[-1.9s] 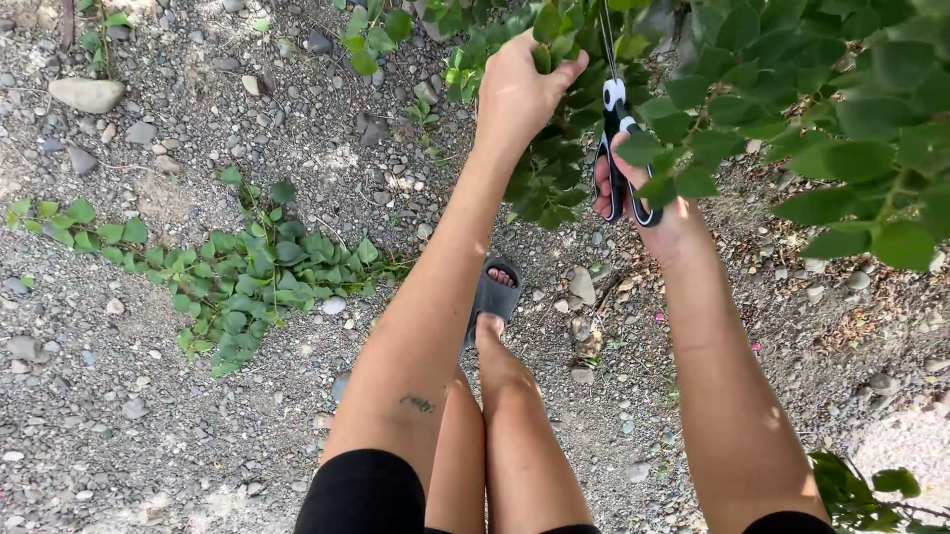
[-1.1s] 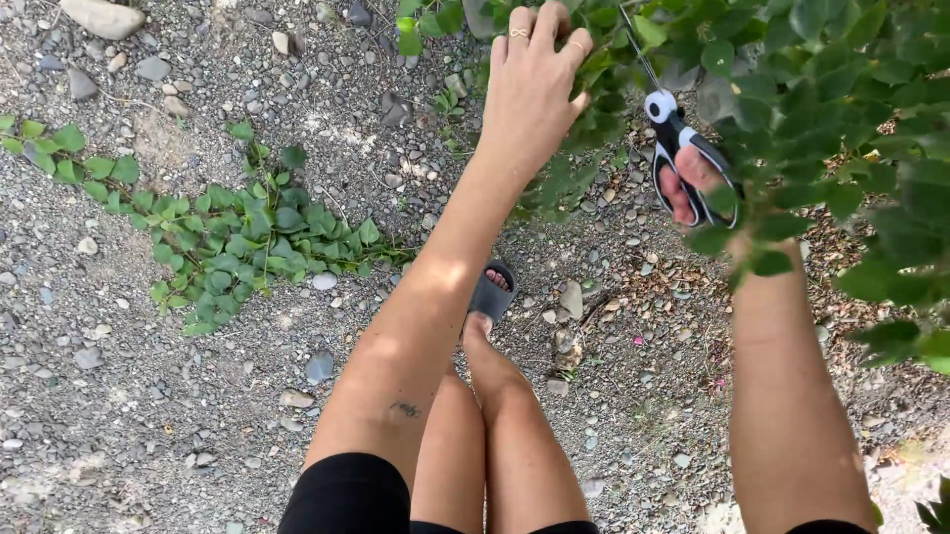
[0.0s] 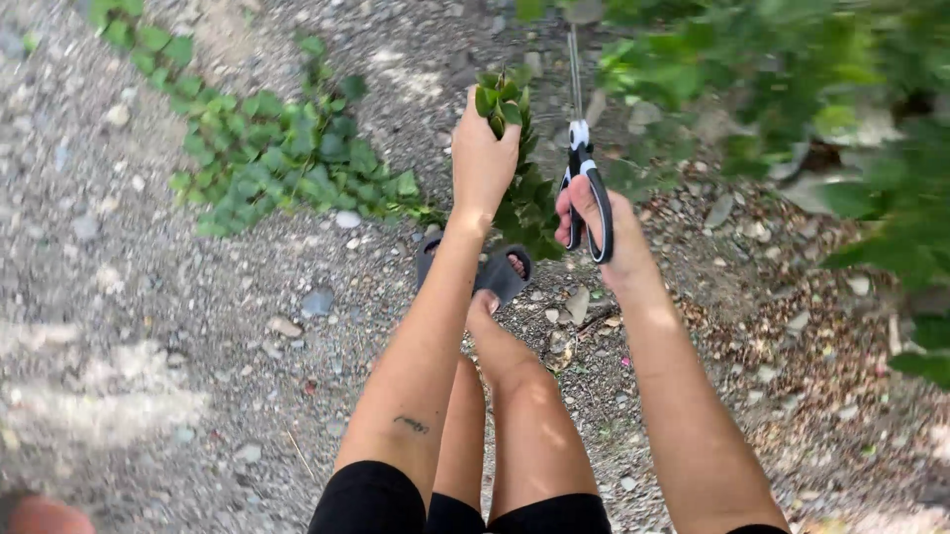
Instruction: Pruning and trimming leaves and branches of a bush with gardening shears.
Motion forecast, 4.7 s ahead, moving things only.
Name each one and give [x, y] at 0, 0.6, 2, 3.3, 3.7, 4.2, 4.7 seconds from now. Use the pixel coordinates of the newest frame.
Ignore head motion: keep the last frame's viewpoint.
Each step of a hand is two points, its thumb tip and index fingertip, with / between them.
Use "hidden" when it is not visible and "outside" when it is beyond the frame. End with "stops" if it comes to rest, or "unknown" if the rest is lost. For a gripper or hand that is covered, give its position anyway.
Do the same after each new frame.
black and white scissors: [579, 148] [358, 168] [873, 123] [923, 109] [859, 109] [446, 105] [412, 112]
dense small-leaved branch: [520, 163] [245, 153] hidden hidden hidden hidden hidden
short dark leafy twig: hidden hidden hidden [826, 119] [766, 108] [409, 91] [251, 119]
left hand: [511, 107]/[498, 91] [319, 159]/[282, 135] unknown
right hand: [581, 182]/[562, 210] [356, 195]/[362, 226] [849, 164]/[820, 162] [913, 162]/[847, 182] [833, 165]/[775, 174] [443, 125]/[443, 167] [403, 131]/[406, 171]

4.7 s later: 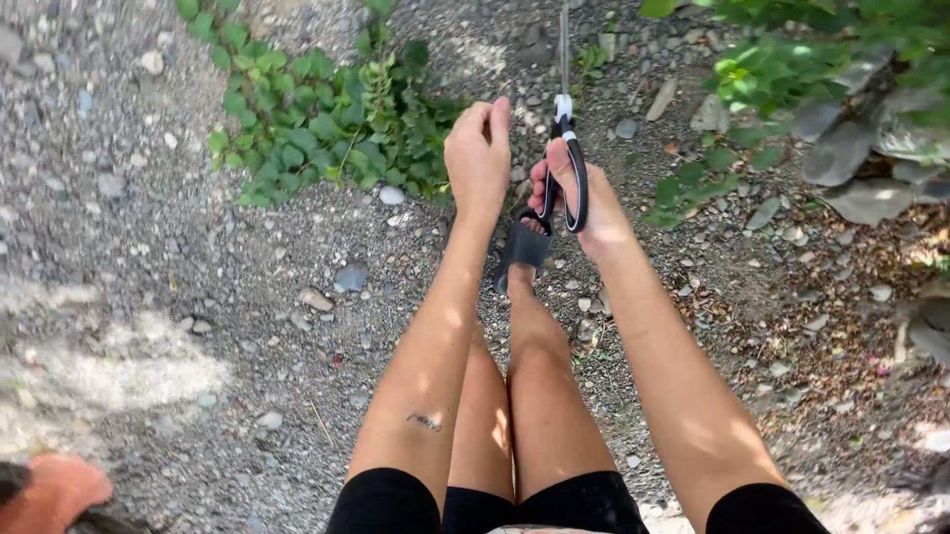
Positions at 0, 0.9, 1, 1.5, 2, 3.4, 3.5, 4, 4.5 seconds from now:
black and white scissors: [564, 122] [859, 26] [865, 8] outside outside [872, 94] [876, 87] [928, 76] outside
bunch of broad-leaved shoots: hidden outside outside outside outside outside outside outside [929, 4]
left hand: [500, 103]/[496, 112] outside outside outside outside outside outside outside outside
right hand: [559, 144]/[540, 180] [864, 45]/[805, 90] [874, 19]/[816, 67] outside/[831, 10] outside/[834, 25] [852, 117]/[833, 133] [856, 116]/[837, 128] [940, 77]/[880, 95] outside/[861, 26]

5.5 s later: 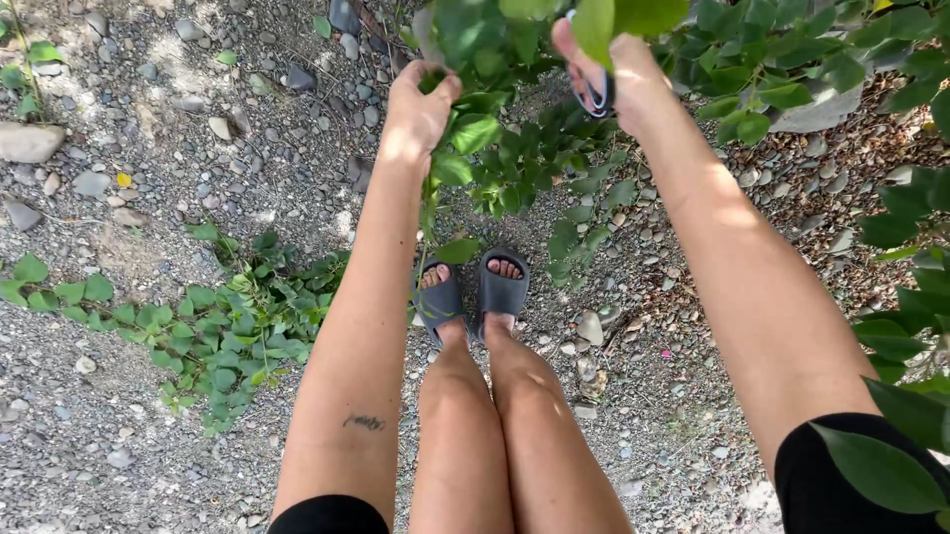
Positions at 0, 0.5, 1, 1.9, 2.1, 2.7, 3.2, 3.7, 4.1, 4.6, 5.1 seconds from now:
black and white scissors: [586, 67] [614, 93] [599, 89] [620, 139] [623, 136] [620, 139] [624, 139] [612, 118] [576, 150] [569, 126] [523, 84]
bunch of broad-leaved shoots: [457, 133] [476, 149] [512, 166] [508, 186] [454, 202] [441, 177] [428, 175] [423, 178] [509, 164] [485, 141] [378, 115]
left hand: [457, 76]/[453, 70] [493, 61]/[479, 65] [562, 69]/[538, 75] [550, 74]/[526, 67] [538, 53]/[519, 41] [588, 71]/[585, 46] [573, 86]/[571, 56] [571, 72]/[563, 51] [536, 67]/[537, 42] [544, 89]/[519, 52] [455, 87]/[441, 77]
right hand: [570, 31]/[574, 62] [607, 79]/[609, 125] [603, 79]/[592, 117] [606, 168]/[599, 197] [616, 164]/[610, 200] [666, 164]/[606, 203] [596, 174]/[631, 204] [631, 141]/[604, 180] [595, 157]/[570, 196] [580, 147]/[570, 192] [535, 91]/[527, 128]

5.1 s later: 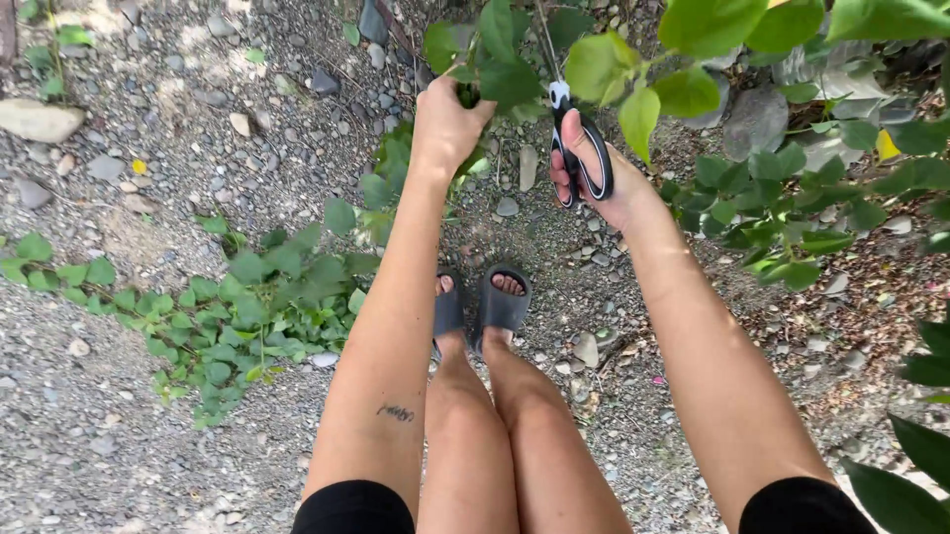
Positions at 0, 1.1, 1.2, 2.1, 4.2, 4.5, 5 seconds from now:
black and white scissors: [561, 107] [557, 100] [553, 113] [209, 375] [769, 100] [800, 88] [901, 67]
bunch of broad-leaved shoots: [438, 133] [448, 129] [446, 139] [223, 346] hidden hidden hidden
thin sprig with round leaves: hidden hidden hidden hidden [495, 68] [613, 57] [621, 57]
left hand: [490, 103]/[478, 92] [466, 125]/[461, 101] [462, 138]/[456, 112] [241, 346]/[168, 345] unknown
right hand: [575, 115]/[560, 149] [557, 122]/[541, 162] [554, 137]/[535, 176] [211, 398]/[264, 404] [832, 149]/[752, 145] [823, 132]/[761, 143] [907, 137]/[809, 176]

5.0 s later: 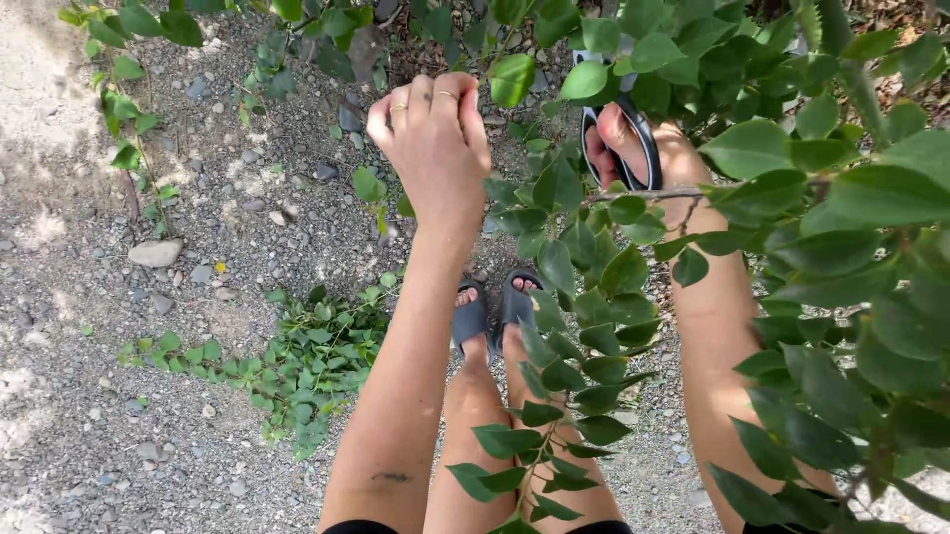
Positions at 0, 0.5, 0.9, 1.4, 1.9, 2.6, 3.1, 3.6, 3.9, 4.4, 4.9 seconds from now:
black and white scissors: [597, 71] [586, 143] [546, 271] [432, 415] [423, 489] outside outside hidden hidden hidden outside
thin sprig with round leaves: [438, 119] [454, 116] [444, 262] [358, 396] [293, 490] hidden hidden hidden hidden hidden hidden
left hand: [470, 90]/[466, 84] [460, 124]/[457, 120] [449, 262]/[446, 255] [376, 392]/[371, 390] [355, 434]/[336, 420] outside unknown
right hand: [606, 116]/[596, 153] [614, 182]/[585, 187] [556, 317]/[541, 296] [443, 452]/[440, 433] outside/[429, 501] outside outside unknown

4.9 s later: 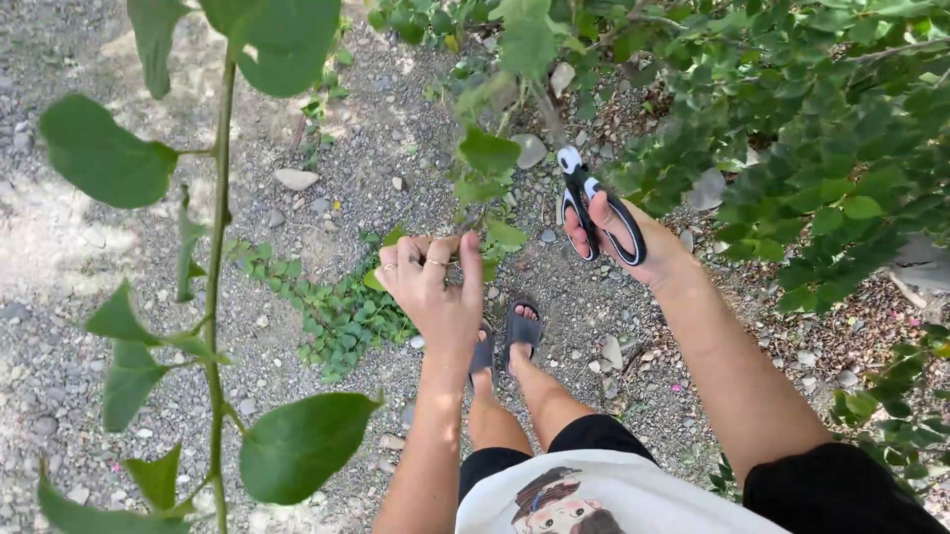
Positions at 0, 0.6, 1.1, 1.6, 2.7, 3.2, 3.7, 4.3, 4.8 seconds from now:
black and white scissors: [573, 169] [517, 132] [519, 130] [511, 113] [531, 266] [532, 235] [630, 266] [637, 268] [499, 270]
slender sparse-leaved stem: [478, 193] [431, 205] [439, 162] [430, 172] [431, 269] hidden hidden hidden hidden
arching branch with round leaves: hidden hidden hidden hidden hidden [355, 369] [355, 369] [159, 423] [200, 321]
left hand: [471, 236]/[463, 242] [429, 258]/[422, 273] [426, 184]/[379, 160] [462, 114]/[457, 113] [412, 227]/[403, 212] [174, 407]/[278, 359] [519, 445]/[538, 433] [492, 418]/[339, 436] [228, 287]/[138, 249]
right hand: [604, 200]/[572, 225] [541, 141]/[526, 168] [520, 151]/[542, 180] [535, 121]/[529, 156] [517, 244]/[510, 264] [559, 316]/[525, 297] [697, 438]/[576, 310] [695, 418]/[576, 337] [558, 401]/[494, 329]

